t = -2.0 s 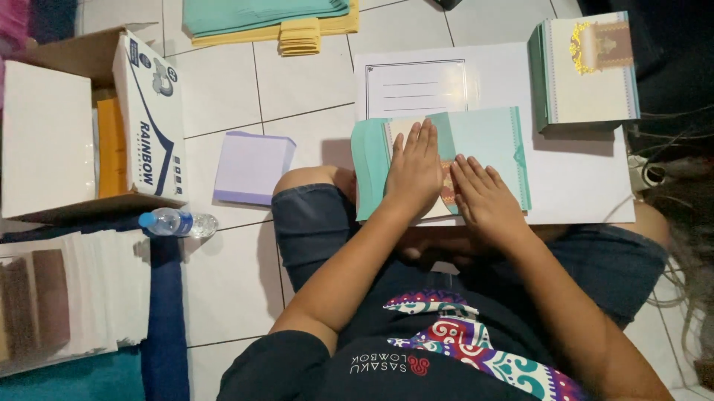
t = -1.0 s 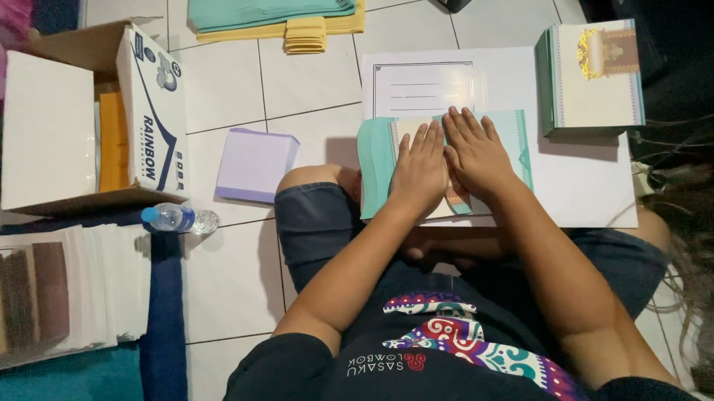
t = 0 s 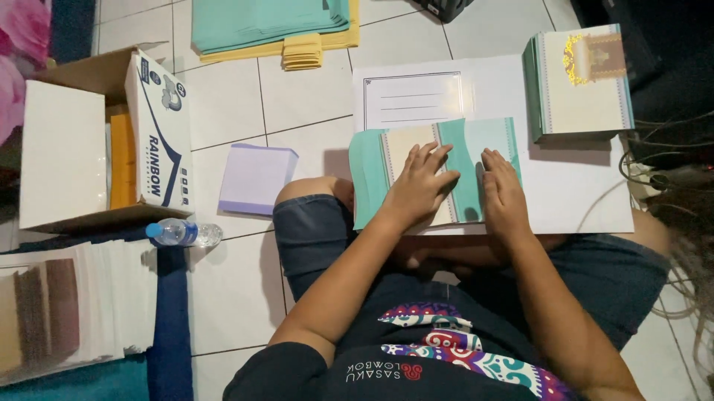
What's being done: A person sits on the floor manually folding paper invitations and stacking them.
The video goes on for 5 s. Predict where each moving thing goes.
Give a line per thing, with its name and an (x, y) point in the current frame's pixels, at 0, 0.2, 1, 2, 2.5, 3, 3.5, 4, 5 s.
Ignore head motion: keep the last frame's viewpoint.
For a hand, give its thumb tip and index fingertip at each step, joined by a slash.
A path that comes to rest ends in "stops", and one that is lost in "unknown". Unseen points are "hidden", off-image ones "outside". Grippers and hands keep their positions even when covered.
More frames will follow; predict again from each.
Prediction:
cream and teal invitation card: (431, 175) (432, 173) (421, 175) (419, 176) (422, 173) (458, 186) (584, 69) (586, 77) (586, 77)
cream and teal invitation card: hidden hidden hidden hidden hidden (464, 160) (464, 160) (464, 160) (439, 170)
left hand: (450, 185)/(458, 173) (450, 181)/(453, 175) (430, 170)/(431, 143) (432, 166)/(428, 139) (448, 230)/(470, 201) (458, 206)/(487, 201) (462, 195)/(464, 162) (455, 188)/(451, 155) (432, 176)/(451, 157)
right hand: (487, 174)/(480, 154) (491, 176)/(485, 148) (437, 162)/(432, 135) (447, 212)/(450, 177) (489, 182)/(486, 152) (482, 197)/(481, 170) (610, 88)/(620, 77) (611, 109)/(630, 98) (486, 206)/(448, 185)

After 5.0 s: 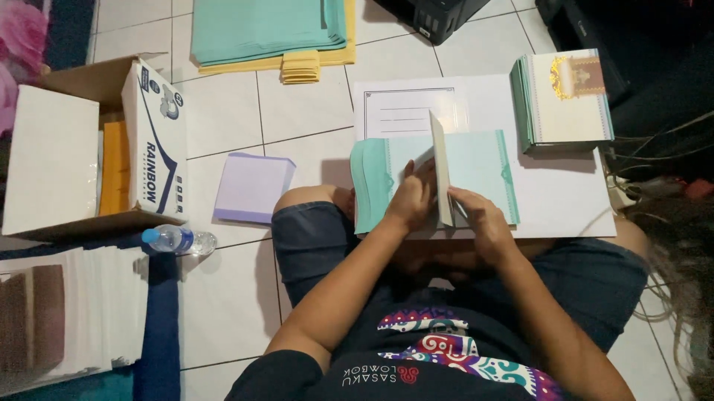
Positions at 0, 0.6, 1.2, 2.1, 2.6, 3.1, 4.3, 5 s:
cream and teal invitation card: (440, 175) (417, 180) (417, 180) (421, 179) (422, 178) (422, 180) (428, 177) (420, 178)
left hand: (429, 184)/(447, 166) (431, 178)/(424, 154) (429, 178)/(426, 151) (430, 177)/(428, 149) (428, 177)/(424, 149) (428, 175)/(424, 148) (418, 169)/(399, 130) (431, 178)/(431, 149)
right hand: (483, 210)/(445, 191) (452, 212)/(443, 194) (446, 183)/(438, 156) (444, 177)/(441, 146) (436, 186)/(439, 157) (438, 209)/(440, 177) (463, 193)/(471, 169) (445, 185)/(437, 159)

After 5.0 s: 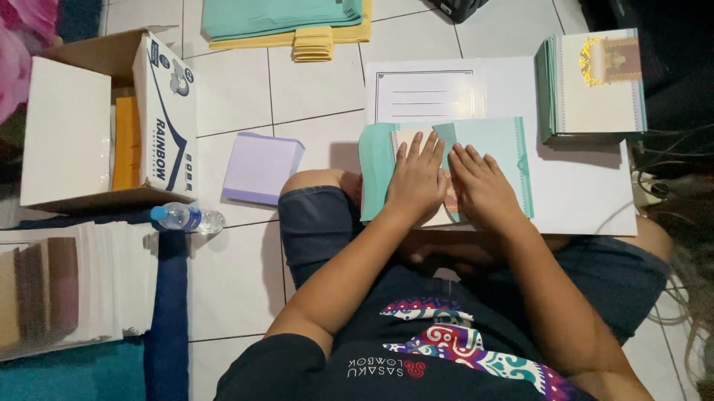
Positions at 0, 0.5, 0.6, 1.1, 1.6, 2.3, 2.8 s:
right hand: (456, 180)/(448, 153) (463, 205)/(457, 173) (457, 188)/(452, 153) (454, 200)/(457, 167) (449, 182)/(451, 151) (450, 191)/(452, 159) (448, 167)/(450, 137)

